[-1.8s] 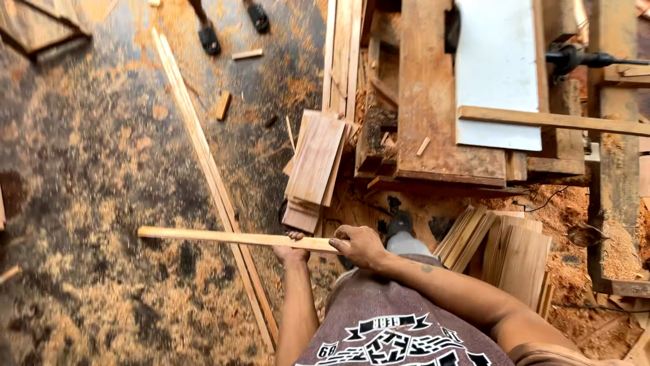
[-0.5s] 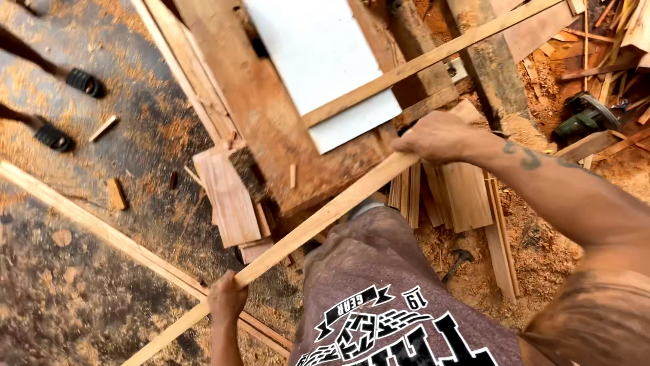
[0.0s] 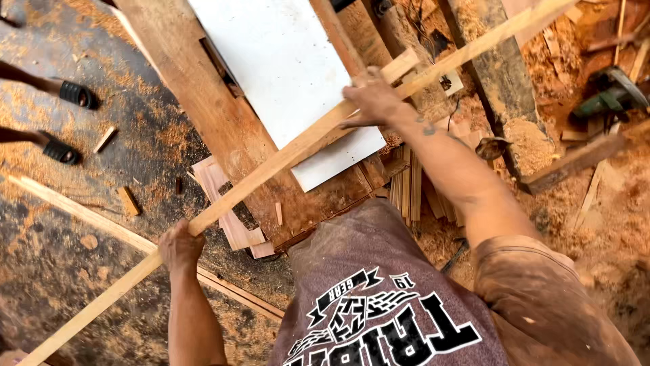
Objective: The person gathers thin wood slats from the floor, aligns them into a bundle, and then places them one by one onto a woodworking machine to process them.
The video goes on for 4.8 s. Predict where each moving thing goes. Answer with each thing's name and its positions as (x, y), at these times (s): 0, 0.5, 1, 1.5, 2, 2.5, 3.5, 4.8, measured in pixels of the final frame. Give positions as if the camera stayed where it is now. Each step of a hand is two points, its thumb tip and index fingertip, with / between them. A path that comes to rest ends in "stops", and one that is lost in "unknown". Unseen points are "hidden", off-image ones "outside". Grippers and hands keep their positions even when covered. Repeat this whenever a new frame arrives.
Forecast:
long thin wood slat: (229, 201) (237, 167) (238, 177) (213, 138) (151, 175) (217, 237) (272, 215) (260, 163)
white sliding saw table with wooden fence: (284, 76) (284, 76) (301, 98) (289, 59) (282, 41) (298, 96) (303, 106) (303, 106)
short cut wood slat: hidden hidden hidden hidden (310, 35) (353, 99) hidden hidden
left hand: (199, 232)/(193, 235) (209, 192)/(204, 188) (217, 195)/(216, 191) (192, 157)/(191, 155) (176, 164)/(176, 167) (231, 226)/(226, 224) (303, 208)/(301, 204) (215, 196)/(211, 199)
right hand: (344, 129)/(353, 106) (335, 116)/(340, 101) (323, 162)/(319, 117) (295, 116)/(292, 72) (282, 100)/(283, 58) (333, 111)/(331, 109) (406, 164)/(408, 154) (347, 105)/(355, 96)

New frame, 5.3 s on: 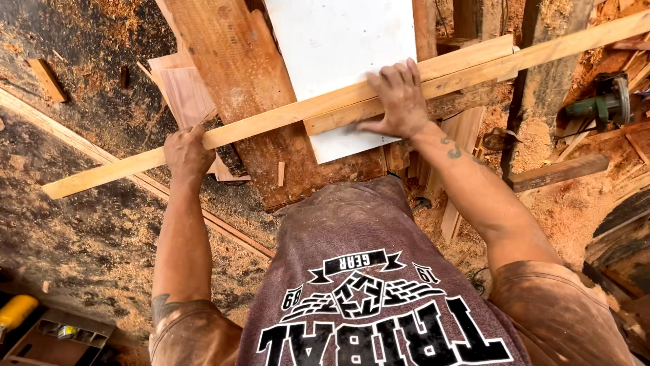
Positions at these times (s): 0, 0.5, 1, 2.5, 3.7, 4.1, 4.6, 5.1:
long thin wood slat: (279, 117) (252, 34) (158, 130) (323, 141) (394, 84) (356, 92) (371, 91) (377, 82)
white sliding saw table with wooden fence: (345, 51) outside outside (345, 50) stops
left hand: (201, 142)/(203, 135) (170, 70)/(165, 64) (165, 124)/(163, 129) (265, 166)/(256, 160) (265, 122)/(264, 116) (240, 133)/(235, 129) (241, 133)/(244, 129) (251, 130)/(249, 126)
right hand: (363, 120)/(376, 78) (338, 48)/outside (356, 46)/(361, 21) (382, 133)/(382, 122) (399, 91)/(415, 67) (388, 81)/(409, 62) (403, 80)/(421, 66) (405, 73)/(420, 58)

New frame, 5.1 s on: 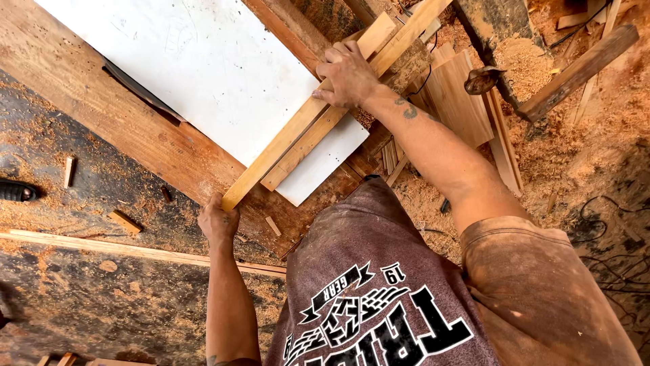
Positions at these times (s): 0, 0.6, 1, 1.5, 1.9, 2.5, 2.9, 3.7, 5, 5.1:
long thin wood slat: (305, 115) (310, 112) (311, 111) (229, 49) (252, 28) (325, 146) (465, 195) (321, 180) hidden hidden
white sliding saw table with wooden fence: (208, 76) (208, 76) (246, 118) (176, 49) (176, 47) (207, 121) (238, 126) (238, 126) hidden hidden
bundle of thin wood slats: hidden hidden hidden hidden hidden hidden hidden hidden (432, 265) (449, 276)
left hand: (231, 206)/(227, 203) (234, 201)/(230, 196) (233, 204)/(230, 193) (163, 152)/(163, 140) (141, 193)/(131, 192) (415, 284)/(368, 211) (381, 285)/(371, 262) (313, 262)/(303, 254) (392, 301)/(389, 293) (406, 306)/(402, 299)
right hand: (317, 97)/(325, 76) (323, 92)/(332, 73) (306, 165)/(290, 116) (246, 100)/(221, 49) (245, 102)/(229, 53) (319, 152)/(307, 142) (438, 190)/(430, 190) outside (419, 267)/(415, 260) (440, 272)/(434, 267)

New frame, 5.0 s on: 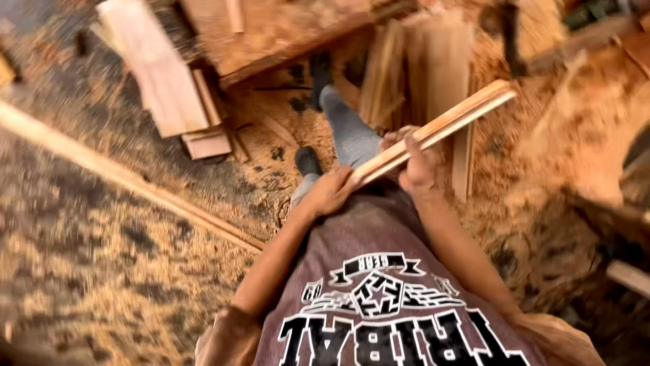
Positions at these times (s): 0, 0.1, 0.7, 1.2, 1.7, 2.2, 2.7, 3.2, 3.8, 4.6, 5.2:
bundle of thin wood slats: (427, 137) (431, 175) (377, 159) (373, 121) (375, 110) (361, 125) (356, 131) stops
thin wood slat: hidden hidden hidden (405, 120) (405, 117) (399, 120) (374, 131) (365, 137) (364, 139) hidden hidden
left hand: (359, 182)/(354, 179) (368, 206)/(362, 204) (378, 185)/(368, 187) (373, 149)/(364, 143) (365, 146)/(362, 141) (363, 140)/(366, 141) (363, 143)/(363, 143) (366, 150)/(363, 146) (365, 152)/(362, 147) (363, 153)/(359, 153) (364, 155)/(359, 152)
right hand: (410, 138)/(405, 135) (422, 169)/(416, 165) (404, 171)/(402, 169) (401, 138)/(410, 129) (400, 133)/(409, 120) (393, 117)/(401, 112) (369, 132)/(372, 125) (362, 140)/(361, 141) (360, 141)/(358, 139) (388, 115)/(399, 108) (387, 111)/(396, 104)

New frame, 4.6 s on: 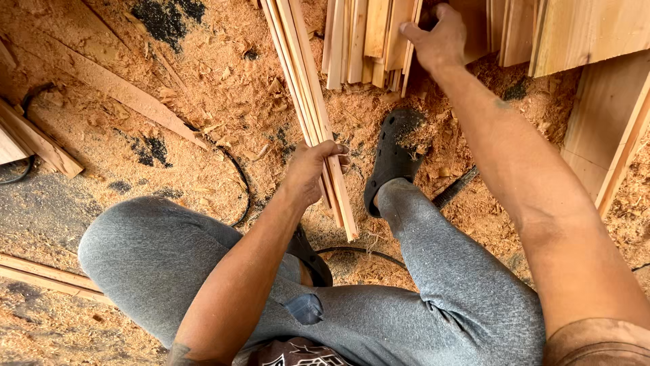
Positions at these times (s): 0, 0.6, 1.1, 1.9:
bundle of thin wood slats: (308, 97) (309, 98) (292, 88) (242, 72)
handful of flat wood slats: (394, 30) (394, 33) (367, 67) (231, 56)
left hand: (337, 147)/(329, 144) (339, 150)/(329, 141) (335, 126)/(314, 118) (295, 117)/(236, 111)
right hand: (407, 28)/(439, 3) (403, 17)/outside (361, 101)/(359, 82) (372, 50)/(417, 19)

